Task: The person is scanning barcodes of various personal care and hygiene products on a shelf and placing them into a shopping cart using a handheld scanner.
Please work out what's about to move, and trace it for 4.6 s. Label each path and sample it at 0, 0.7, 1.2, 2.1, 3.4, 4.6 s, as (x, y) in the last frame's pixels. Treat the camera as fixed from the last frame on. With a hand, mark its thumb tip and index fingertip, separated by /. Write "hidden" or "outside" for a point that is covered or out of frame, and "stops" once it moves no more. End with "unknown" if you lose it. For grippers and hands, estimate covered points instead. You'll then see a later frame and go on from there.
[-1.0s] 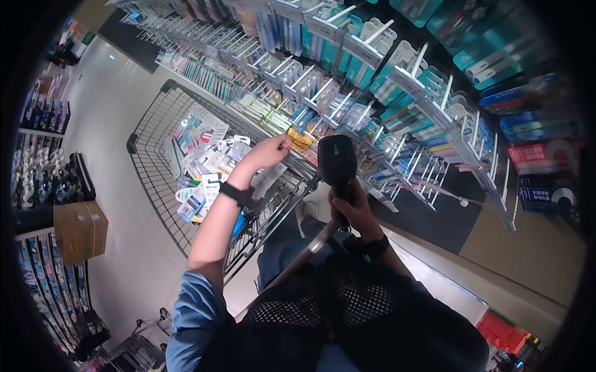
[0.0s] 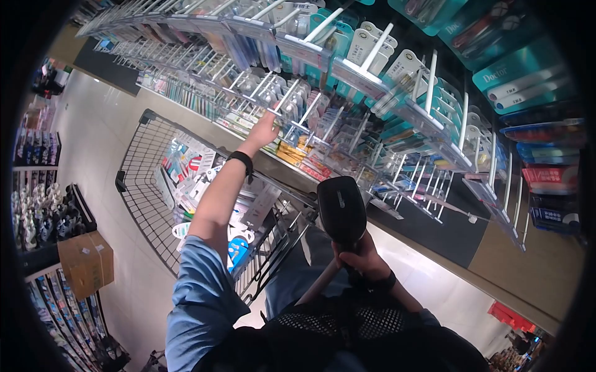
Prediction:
black handheld barcode scanner: (343, 219) (344, 217) (344, 215) (343, 214) (314, 235) (255, 266)
white and turquoise toothbrush twin pack: hidden (288, 109) (288, 108) (280, 142) (210, 246) (205, 274)
left hand: (275, 129)/(276, 104) (276, 120)/(276, 89) (274, 116)/(277, 98) (273, 128)/(274, 122) (157, 223)/(156, 214) (197, 282)/(184, 262)
right hand: (339, 258)/(338, 219) (340, 255)/(337, 226) (338, 254)/(339, 214) (337, 254)/(338, 217) (317, 261)/(308, 241) (269, 281)/(260, 273)

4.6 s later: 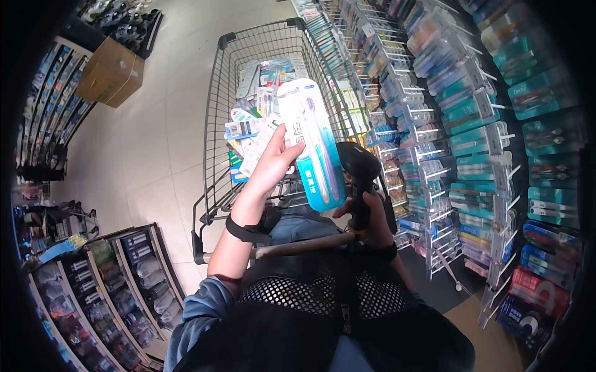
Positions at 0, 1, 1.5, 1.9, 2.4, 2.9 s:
black handheld barcode scanner: (359, 175) (353, 172) (353, 172) (348, 173) stops
white and turquoise toothbrush twin pack: (312, 144) (311, 141) (309, 138) (307, 133) (275, 137) (273, 136)
left hand: (303, 142)/(301, 121) (308, 159)/(287, 121) (306, 160)/(287, 120) (307, 143)/(290, 121) (252, 128)/(289, 125) (243, 130)/(289, 125)
right hand: (364, 192)/(348, 185) (360, 186)/(346, 177) (358, 185)/(346, 172) (352, 189)/(339, 171) (354, 199)/(336, 182) (355, 194)/(337, 184)

